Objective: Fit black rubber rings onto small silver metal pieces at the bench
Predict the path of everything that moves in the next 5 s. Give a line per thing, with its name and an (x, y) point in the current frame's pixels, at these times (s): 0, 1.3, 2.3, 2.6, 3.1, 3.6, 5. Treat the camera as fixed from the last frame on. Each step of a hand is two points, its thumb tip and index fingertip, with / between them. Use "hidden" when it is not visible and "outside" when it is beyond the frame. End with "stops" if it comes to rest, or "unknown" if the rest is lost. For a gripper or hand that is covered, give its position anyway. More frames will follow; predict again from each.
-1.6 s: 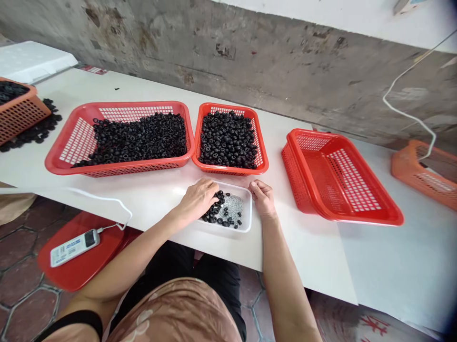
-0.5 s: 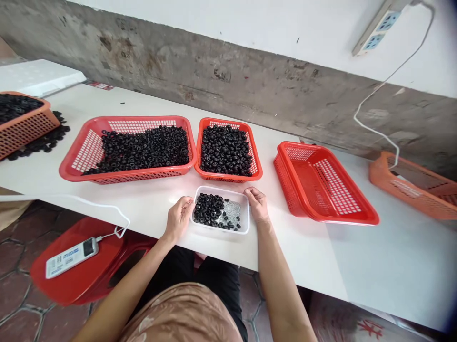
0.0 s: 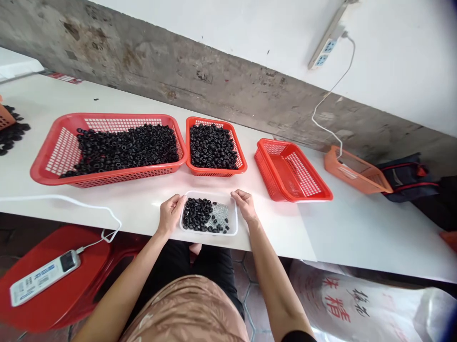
black rubber ring: hidden hidden (210, 211) (219, 212) (220, 214) (222, 216) (208, 207)
left hand: (185, 197)/(175, 210) (215, 216)/(224, 206) (210, 210)/(213, 208) (220, 213)/(222, 214) (231, 214)/(230, 214) (223, 216)/(224, 209) (209, 205)/(206, 204)
right hand: (232, 192)/(235, 202) (218, 211)/(215, 215) (224, 214)/(220, 213) (230, 211)/(224, 210) (235, 215)/(224, 210) (235, 212)/(227, 209) (229, 202)/(225, 202)

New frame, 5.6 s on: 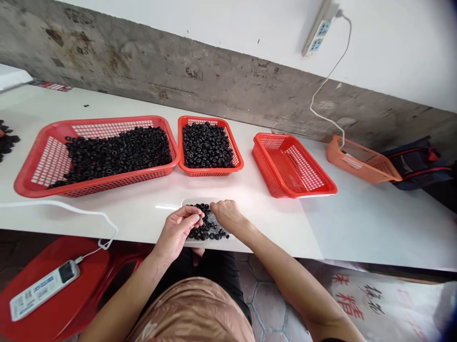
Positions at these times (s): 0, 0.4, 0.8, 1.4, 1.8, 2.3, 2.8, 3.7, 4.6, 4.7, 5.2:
black rubber ring: (201, 217) (206, 216) (210, 219) (215, 223) (215, 221) (214, 217) (211, 223) (211, 222) (213, 219) (214, 221) (214, 224)
left hand: (199, 216)/(200, 214) (209, 216)/(207, 212) (218, 220)/(219, 222) (217, 223)/(216, 225) (215, 219)/(219, 219) (211, 222)/(207, 204) (209, 225)/(211, 208) (211, 225)/(207, 211) (212, 222)/(214, 220) (213, 223)/(215, 221) (214, 225)/(216, 226)
right hand: (217, 209)/(214, 211) (217, 214)/(214, 212) (225, 223)/(210, 214) (221, 223)/(209, 219) (219, 221)/(210, 216) (220, 219)/(215, 219) (218, 223)/(212, 224) (217, 220)/(211, 219) (216, 226)/(209, 213) (220, 224)/(208, 214) (220, 227)/(208, 218)

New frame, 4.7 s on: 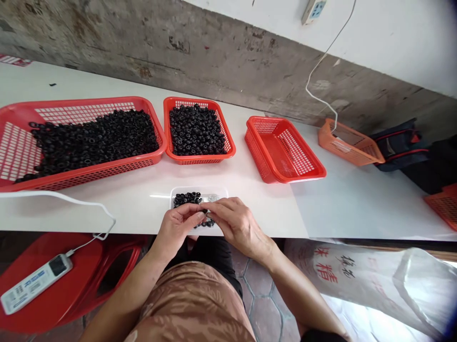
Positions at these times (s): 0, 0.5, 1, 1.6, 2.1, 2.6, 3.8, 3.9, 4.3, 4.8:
left hand: (204, 213)/(206, 211) (204, 215)/(207, 216) (206, 214)/(209, 213) (203, 216)/(204, 222) (204, 218)/(207, 217) (204, 218)/(207, 219) (206, 219)/(210, 219) (206, 220)/(211, 221) (205, 220)/(209, 222) (206, 219)/(210, 216)
right hand: (210, 214)/(197, 204) (210, 216)/(198, 209) (200, 217)/(199, 203) (199, 226)/(196, 206) (208, 218)/(197, 215) (209, 217)/(198, 214) (203, 220)/(199, 208) (204, 221)/(200, 209) (204, 230)/(199, 208) (210, 215)/(205, 214)

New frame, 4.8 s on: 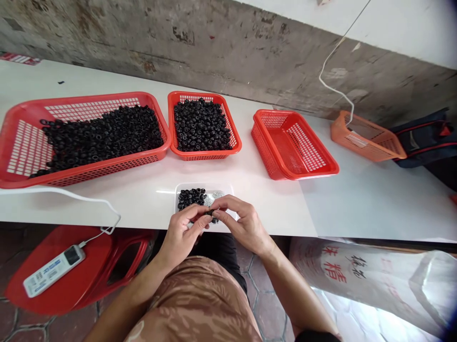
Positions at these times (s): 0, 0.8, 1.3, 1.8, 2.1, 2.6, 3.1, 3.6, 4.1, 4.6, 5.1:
left hand: (211, 216)/(214, 212) (211, 217)/(208, 211) (208, 218)/(206, 214) (208, 220)/(206, 216) (208, 219)/(205, 216) (210, 218)/(205, 217) (206, 212)/(204, 211) (206, 214)/(209, 212) (208, 218)/(213, 215) (208, 221)/(214, 218) (205, 217)/(208, 221)
right hand: (215, 211)/(209, 211) (217, 213)/(212, 211) (213, 215)/(211, 215) (212, 216)/(209, 217) (211, 216)/(208, 217) (212, 216)/(207, 218) (206, 219)/(202, 205) (202, 219)/(202, 204) (205, 219)/(203, 206) (205, 224)/(204, 210) (206, 227)/(201, 208)

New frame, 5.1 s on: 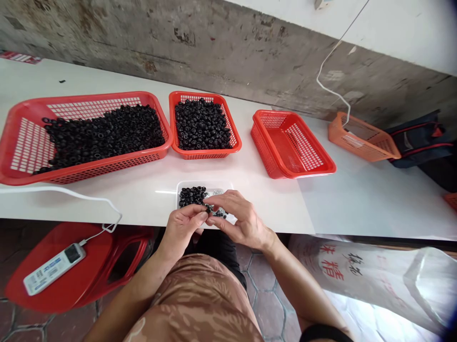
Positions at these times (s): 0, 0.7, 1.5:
right hand: (208, 221)/(203, 203) (214, 212)/(205, 211) (205, 215)/(204, 204)

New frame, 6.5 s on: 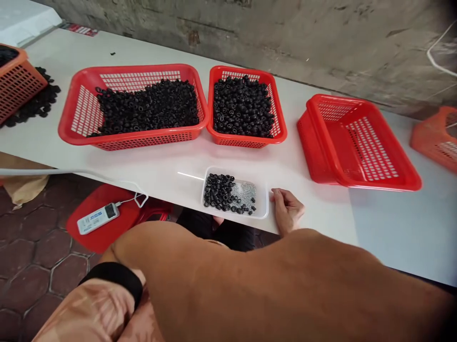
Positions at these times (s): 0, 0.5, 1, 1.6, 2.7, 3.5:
black rubber ring: hidden hidden hidden hidden (235, 192) (247, 188)
right hand: (276, 192)/(273, 194) (276, 192)/(272, 194) (275, 191)/(271, 193) (278, 191)/(271, 193) (249, 183)/(247, 186) (254, 190)/(249, 194)

